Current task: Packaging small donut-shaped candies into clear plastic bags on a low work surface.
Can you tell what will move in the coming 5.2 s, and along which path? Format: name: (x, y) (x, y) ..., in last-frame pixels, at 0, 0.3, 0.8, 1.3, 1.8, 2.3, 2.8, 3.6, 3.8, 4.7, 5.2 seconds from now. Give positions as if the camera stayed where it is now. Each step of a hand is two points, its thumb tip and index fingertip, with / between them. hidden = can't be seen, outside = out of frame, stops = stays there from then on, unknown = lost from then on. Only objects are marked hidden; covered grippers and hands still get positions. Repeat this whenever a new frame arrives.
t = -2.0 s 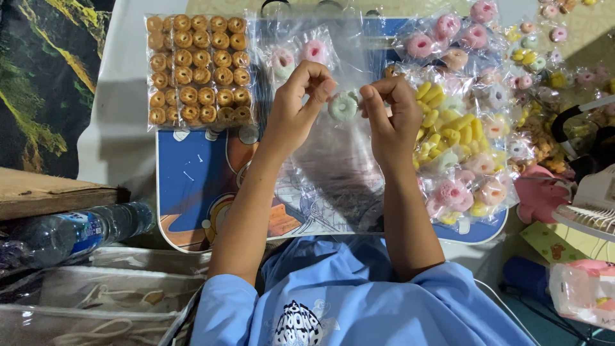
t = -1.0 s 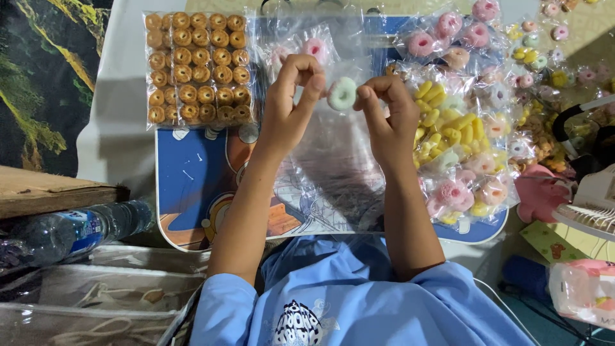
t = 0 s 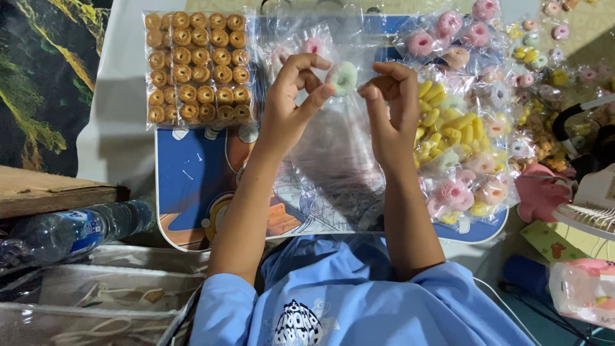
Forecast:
wrapped pale green donut candy: (343, 78) (350, 84) (348, 89) (347, 91) (346, 93) (348, 95) (349, 95) (351, 94) (349, 90) (349, 77) (364, 140)
left hand: (330, 88)/(327, 70) (336, 95)/(335, 77) (338, 94)/(336, 79) (337, 94)/(336, 76) (330, 84)/(329, 82) (331, 85)/(329, 86) (331, 87)/(325, 92) (340, 101)/(336, 79) (340, 96)/(339, 79) (330, 91)/(326, 60) (355, 156)/(349, 102)
right hand: (371, 86)/(376, 68) (374, 84)/(381, 71) (368, 86)/(366, 88) (366, 87)/(366, 87) (368, 86)/(369, 82) (376, 84)/(373, 84) (379, 83)/(375, 85) (379, 83)/(375, 82) (375, 84)/(373, 75) (366, 86)/(379, 66) (509, 113)/(540, 112)

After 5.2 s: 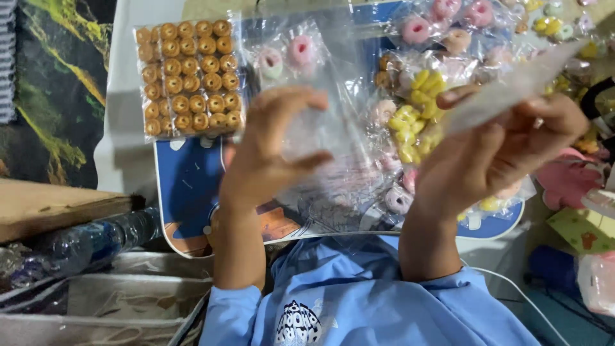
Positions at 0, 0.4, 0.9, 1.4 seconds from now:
wrapped pale green donut candy: (350, 143) (368, 204) (323, 123) (314, 121)
left hand: (336, 163)/(326, 107) (333, 167)/(329, 167) (330, 167)/(325, 166) (327, 170)/(321, 169)
right hand: (493, 111)/(526, 109) (387, 196)/(376, 193) (351, 221)/(339, 189) (316, 171)/(301, 138)

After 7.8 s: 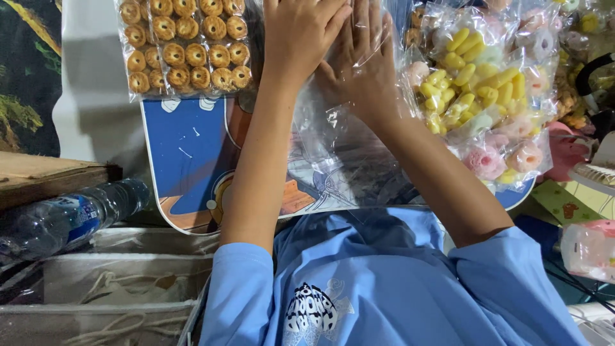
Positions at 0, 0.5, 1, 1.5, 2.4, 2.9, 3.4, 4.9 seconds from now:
wrapped pale green donut candy: (478, 125) (478, 125) (478, 125) (478, 125) (482, 100) (366, 47) (366, 35) (367, 57)
large clear plastic bag: (329, 86) (330, 87) (331, 79) (338, 76) (331, 89) stops
right hand: (311, 53)/(346, 1) (309, 63)/(340, 6) (322, 136)/(330, 89) (521, 121)/(531, 84) (518, 93)/(528, 89) (380, 79)/(448, 14) (371, 63)/(387, 37) (399, 58)/(399, 58)

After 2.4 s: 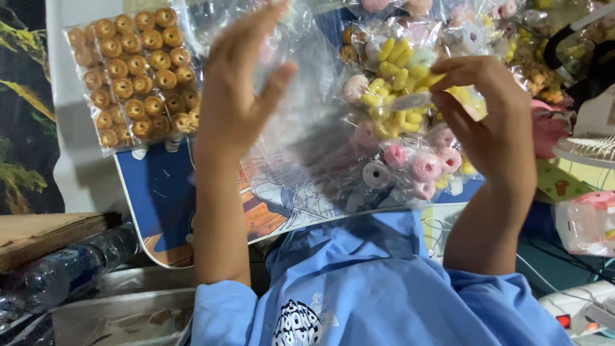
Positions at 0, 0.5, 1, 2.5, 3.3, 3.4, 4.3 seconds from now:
wrapped pale green donut candy: (411, 101) (283, 77) (283, 66) (290, 84) (295, 94) (295, 94) (293, 65)
left hand: (288, 66)/(280, 7) (256, 81)/(254, 75) (260, 91)/(251, 66) (262, 85)/(269, 75) (261, 83)/(266, 87) (262, 84)/(267, 88) (269, 94)/(270, 90)
right hand: (433, 91)/(438, 87) (293, 104)/(329, 42) (289, 90)/(298, 65) (312, 81)/(314, 81) (317, 80)/(320, 80) (317, 78)/(321, 78) (308, 85)/(317, 81)

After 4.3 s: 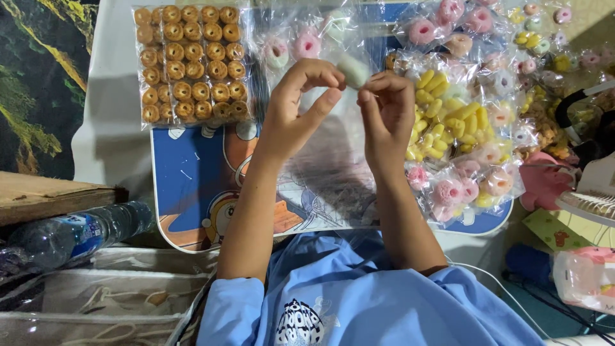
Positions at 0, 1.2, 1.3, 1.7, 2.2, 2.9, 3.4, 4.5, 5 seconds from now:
wrapped pale green donut candy: (353, 72) (347, 85) (346, 84) (346, 91) (344, 98) (348, 100) (339, 90) (349, 78) (353, 73)
left hand: (336, 91)/(335, 89) (335, 85)/(336, 76) (336, 85)/(336, 76) (338, 89)/(337, 79) (341, 89)/(341, 85) (346, 95)/(342, 91) (328, 80)/(332, 77) (336, 88)/(332, 76) (339, 88)/(333, 71)
right hand: (364, 91)/(374, 90) (362, 92)/(368, 86) (363, 91)/(366, 90) (363, 91)/(367, 88) (364, 91)/(367, 91) (371, 89)/(374, 91) (349, 101)/(356, 92) (363, 92)/(366, 84) (364, 92)/(370, 81)

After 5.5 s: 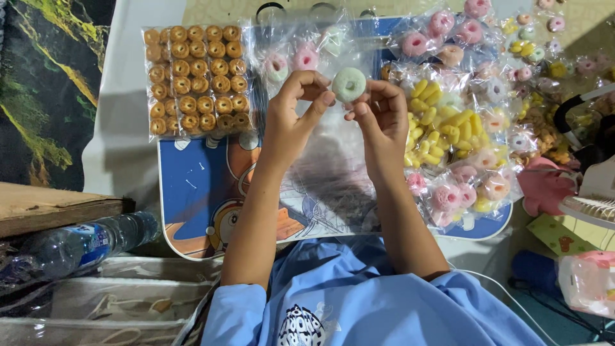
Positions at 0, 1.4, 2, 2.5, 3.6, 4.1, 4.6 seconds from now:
wrapped pale green donut candy: (349, 85) (345, 88) (354, 84) (352, 84) (373, 76) (408, 84) (362, 177)
large clear plastic bag: (322, 131) (322, 131) (322, 131) (322, 131) (317, 115) (315, 110) (313, 104)
left hand: (333, 92)/(329, 84) (323, 91)/(324, 79) (339, 104)/(333, 84) (331, 96)/(335, 82) (327, 153)/(327, 160) (337, 144)/(335, 146) (339, 135)/(338, 138)
right hand: (361, 100)/(371, 84) (359, 102)/(362, 90) (366, 98)/(369, 88) (365, 98)/(368, 90) (376, 98)/(385, 86) (410, 103)/(415, 100) (377, 174)/(376, 165)

